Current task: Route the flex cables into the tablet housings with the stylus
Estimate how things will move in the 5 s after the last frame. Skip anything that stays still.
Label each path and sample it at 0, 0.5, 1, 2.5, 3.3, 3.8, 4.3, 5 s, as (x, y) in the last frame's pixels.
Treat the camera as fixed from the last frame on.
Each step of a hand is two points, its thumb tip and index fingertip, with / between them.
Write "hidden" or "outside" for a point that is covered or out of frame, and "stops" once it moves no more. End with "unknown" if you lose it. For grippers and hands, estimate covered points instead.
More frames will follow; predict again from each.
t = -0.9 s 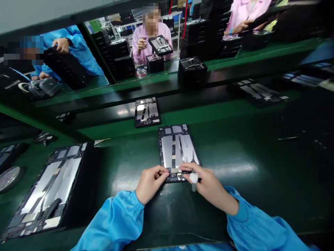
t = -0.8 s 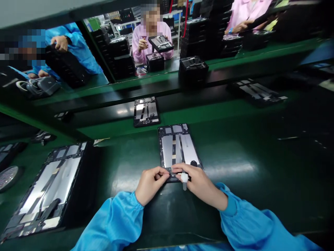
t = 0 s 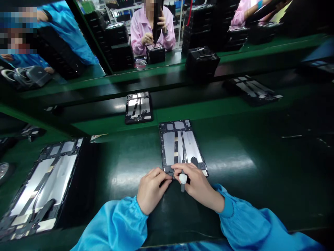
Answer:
black stylus with white band: (183, 180) (182, 181) (202, 180) (207, 181) (204, 198) (185, 157) (180, 158) (181, 158)
left hand: (169, 178)/(171, 180) (163, 185)/(170, 179) (164, 184)/(172, 176) (168, 197)/(174, 188) (184, 223)/(196, 221) (167, 191)/(173, 187) (164, 184)/(168, 179) (164, 185)/(169, 179)
right hand: (181, 175)/(171, 170) (183, 178)/(169, 171) (190, 176)/(180, 169) (191, 182)/(190, 185) (193, 204)/(198, 207) (173, 161)/(180, 162) (169, 162)/(175, 163) (169, 162)/(175, 164)

